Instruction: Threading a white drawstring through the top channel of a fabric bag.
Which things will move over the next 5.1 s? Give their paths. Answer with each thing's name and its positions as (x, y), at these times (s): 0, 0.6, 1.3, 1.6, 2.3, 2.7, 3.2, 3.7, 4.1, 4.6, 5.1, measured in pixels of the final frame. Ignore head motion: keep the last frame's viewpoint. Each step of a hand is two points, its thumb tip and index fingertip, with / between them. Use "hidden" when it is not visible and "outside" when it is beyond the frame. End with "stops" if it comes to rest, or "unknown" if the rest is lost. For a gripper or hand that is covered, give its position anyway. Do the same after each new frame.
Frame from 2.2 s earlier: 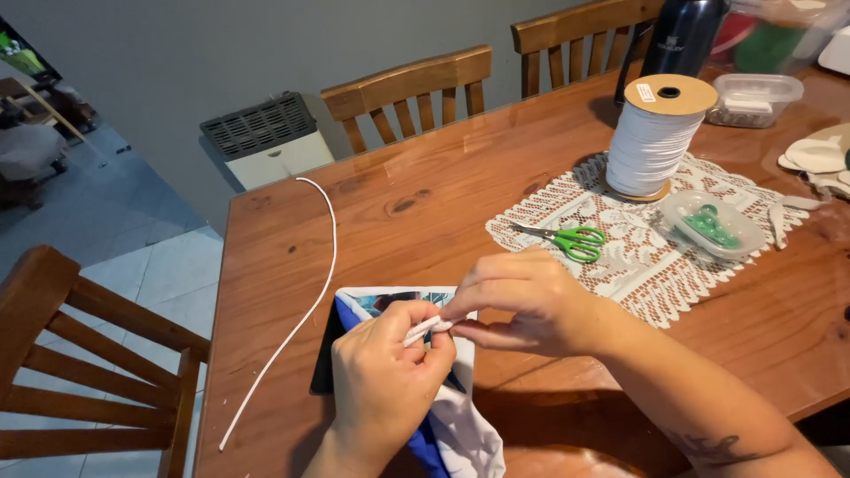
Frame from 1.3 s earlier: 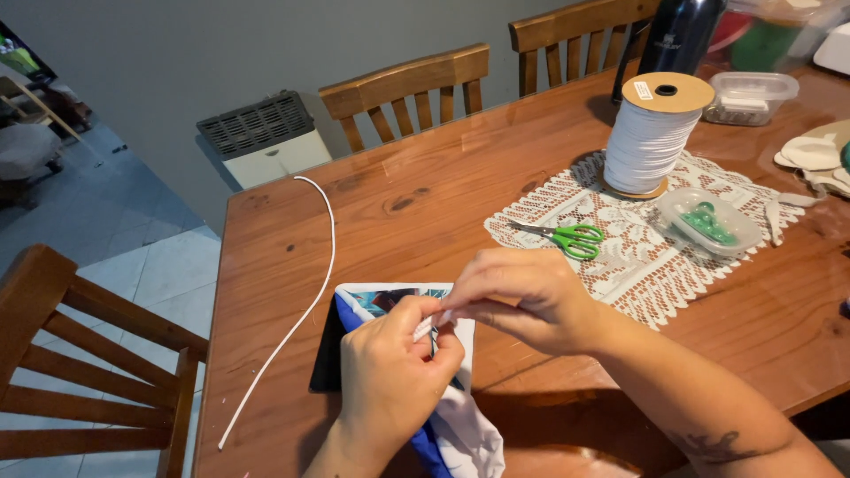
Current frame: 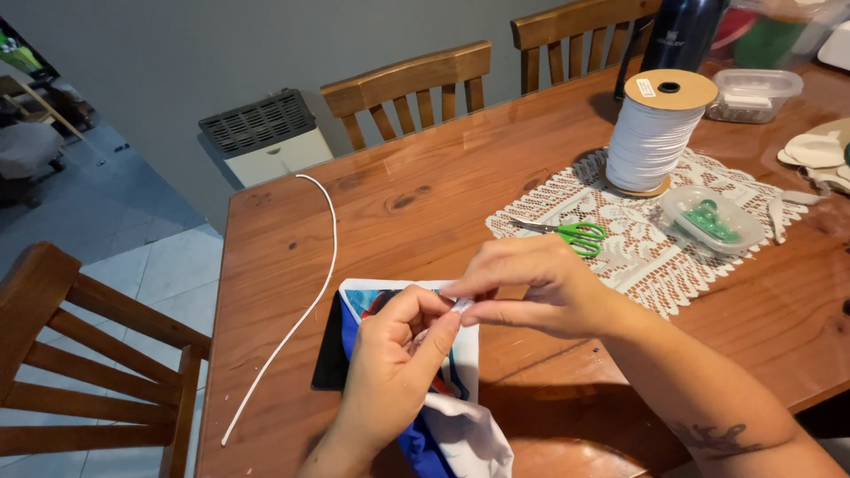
blue and white Spider-Man fabric bag: (436, 398) (448, 371) (449, 369) (450, 367) (454, 375) (456, 378) (463, 378) (478, 366) (444, 383) (453, 386) (455, 382)
white drawstring with knotted ends: (458, 307) (475, 259) (430, 288) (423, 290) (440, 310) (423, 299) (448, 302) (447, 280) (453, 294) (455, 310) (460, 300)
left hand: (454, 318)/(453, 331) (443, 298)/(453, 295) (440, 303)/(444, 290) (420, 301)/(431, 285) (443, 306)/(444, 294) (432, 296)/(428, 296) (458, 313)/(454, 309) (443, 303)/(452, 277) (449, 303)/(443, 307) (448, 316)/(446, 322) (450, 309)/(453, 305)
right hand: (464, 320)/(442, 292) (513, 220)/(510, 209) (459, 288)/(449, 274) (445, 296)/(436, 278) (453, 302)/(451, 306) (437, 324)/(442, 307) (455, 294)/(468, 284) (458, 281)/(457, 273) (468, 290)/(473, 284) (470, 303)/(476, 295) (473, 300)/(484, 289)

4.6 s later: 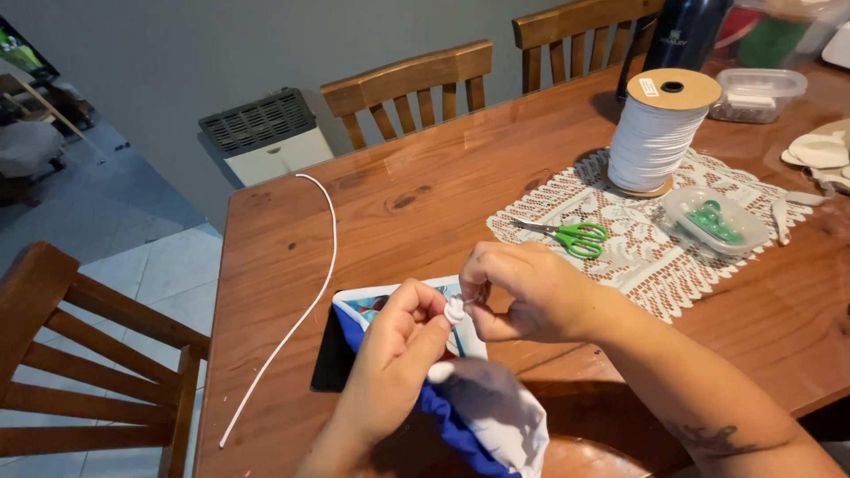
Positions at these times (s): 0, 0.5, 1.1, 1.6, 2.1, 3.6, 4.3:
blue and white Spider-Man fabric bag: (452, 388) (454, 384) (455, 374) (418, 333) (437, 365) (455, 354) (457, 374)
white drawstring with knotted ends: (454, 311) (459, 301) (463, 321) (481, 343) (517, 413) (492, 373) (477, 411)
left hand: (447, 318)/(445, 324) (448, 310)/(451, 306) (455, 326)/(456, 330) (484, 351)/(475, 371) (504, 424)/(470, 448) (474, 380)/(468, 403) (483, 408)/(453, 430)
right hand: (469, 304)/(475, 296) (472, 301)/(483, 290) (479, 315)/(479, 319) (486, 369)/(513, 354) (512, 421)/(520, 416) (490, 393)/(484, 385) (492, 407)/(506, 406)

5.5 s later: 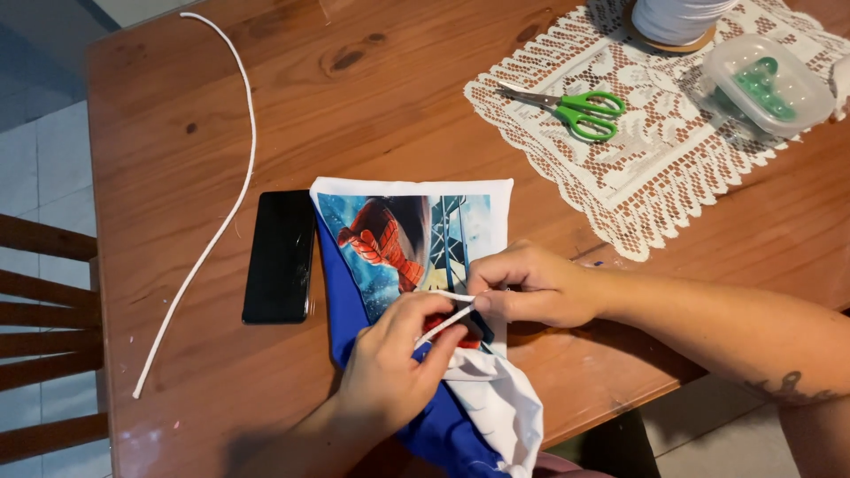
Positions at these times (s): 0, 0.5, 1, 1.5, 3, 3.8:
blue and white Spider-Man fabric bag: (428, 312) (428, 310) (434, 330) (431, 325) (429, 324) (440, 310)
white drawstring with knotted ends: (452, 312) (465, 331) (469, 365) (473, 329) (463, 379) (463, 284)
left hand: (459, 328)/(449, 307) (457, 354)/(462, 381) (457, 356)/(435, 401) (453, 356)/(432, 393) (455, 361)/(425, 398) (438, 336)/(434, 301)
right hand: (476, 303)/(491, 314) (476, 330)/(486, 334) (484, 367)/(490, 366) (483, 339)/(483, 330) (482, 386)/(502, 369) (523, 260)/(504, 280)

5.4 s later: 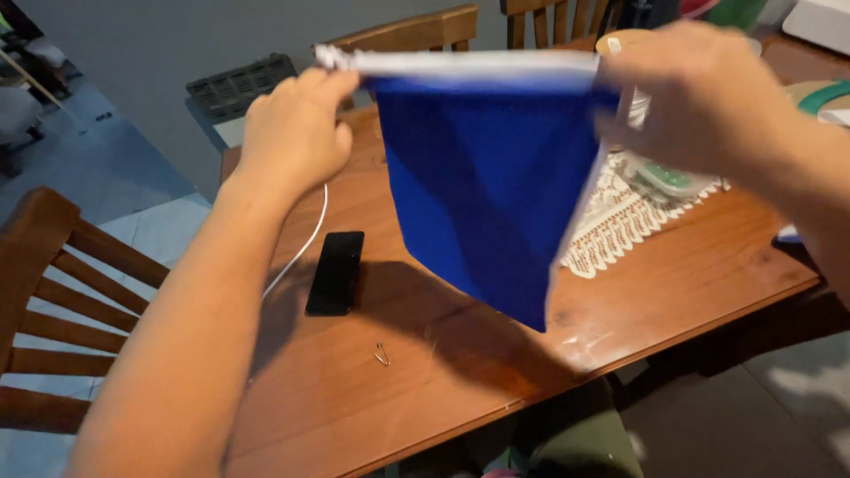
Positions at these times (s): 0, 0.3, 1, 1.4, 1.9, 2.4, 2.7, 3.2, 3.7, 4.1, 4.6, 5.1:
blue and white Spider-Man fabric bag: (485, 179) (546, 126) (519, 268) stops
white drawstring with knotted ends: (332, 57) (368, 111) (425, 197) stops
length of white cord: (313, 236) (313, 236) (313, 236) (311, 231) (331, 221) (340, 200) (358, 205) stops
small metal safety pin: (381, 353) (381, 353) (381, 353) (372, 353) (365, 310) (403, 270) (404, 270) (403, 276) (402, 276) (403, 272) (403, 270) (411, 269)
left hand: (334, 127)/(354, 85) (390, 111)/(406, 44) (245, 291)/(244, 287) (234, 350)/(237, 342) (309, 304)/(325, 299) (397, 272)/(397, 262) (394, 276)/(399, 270) (395, 282)/(402, 275) (396, 283)/(407, 277) (394, 283)/(402, 278) (395, 283)/(402, 275) (400, 290)/(408, 280)

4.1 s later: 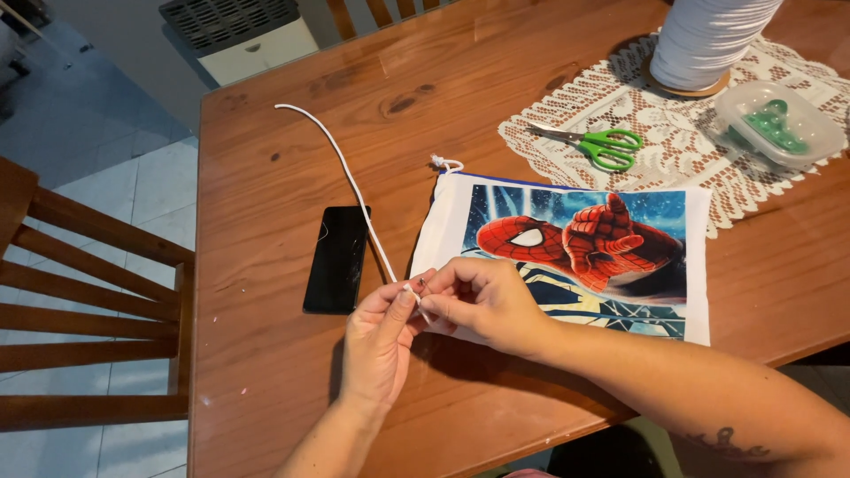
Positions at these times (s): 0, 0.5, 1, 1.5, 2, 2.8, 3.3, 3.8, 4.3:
blue and white Spider-Man fabric bag: (564, 263) (564, 263) (564, 263) (564, 263) (564, 263) (564, 263) (564, 263) (525, 299) (451, 291)
white drawstring with knotted ends: (445, 163) (445, 163) (445, 163) (445, 163) (445, 163) (445, 163) (445, 163) (413, 168) (359, 176)
length of white cord: (361, 203) (359, 205) (355, 209) (351, 210) (353, 209) (356, 211) (399, 241) (485, 123) (423, 147)
small metal safety pin: (420, 289) (420, 286) (430, 286) (428, 298) (428, 301) (429, 288) (552, 134) (437, 186) hidden
left hand: (408, 293)/(417, 284) (410, 295)/(417, 282) (415, 310)/(426, 296) (420, 315)/(430, 312) (420, 316)/(426, 317) (410, 299)/(418, 294) (409, 300)/(388, 301) (451, 278)/(448, 261) (341, 271)/(364, 245)
right hand: (425, 303)/(430, 301) (423, 303)/(429, 297) (432, 318)/(449, 281) (430, 329)/(447, 289) (430, 331)/(447, 291) (425, 304)/(406, 292) (561, 122)/(539, 122) (471, 205)/(470, 231) (559, 161)/(558, 218)

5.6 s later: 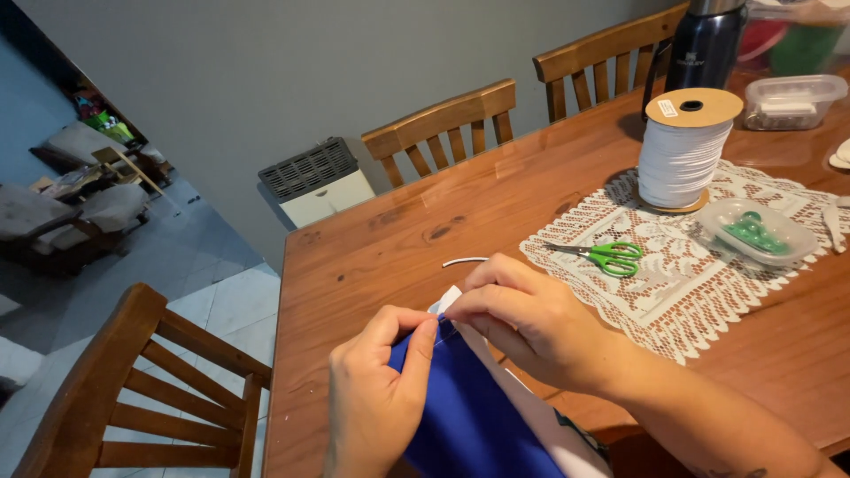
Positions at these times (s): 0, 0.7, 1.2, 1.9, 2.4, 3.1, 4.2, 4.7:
blue and white Spider-Man fabric bag: (478, 412) (490, 416) (497, 419) (519, 423) (543, 434) (550, 444) (520, 427) (495, 403)
length of white cord: (467, 260) (483, 259) (500, 262) (490, 261) (491, 261) (502, 261) (505, 266) (488, 275)
left hand: (430, 323)/(433, 331) (437, 325)/(442, 325) (445, 333)/(448, 343) (459, 345)/(459, 342) (484, 379)/(482, 369) (482, 397)/(452, 367) (446, 345)/(444, 360) (424, 329)/(428, 342)
right hand: (468, 313)/(451, 313) (460, 320)/(456, 322) (467, 338)/(468, 329) (471, 323)/(478, 326) (497, 382)/(476, 339) (499, 401)/(474, 380) (476, 341)/(473, 341) (518, 303)/(514, 313)

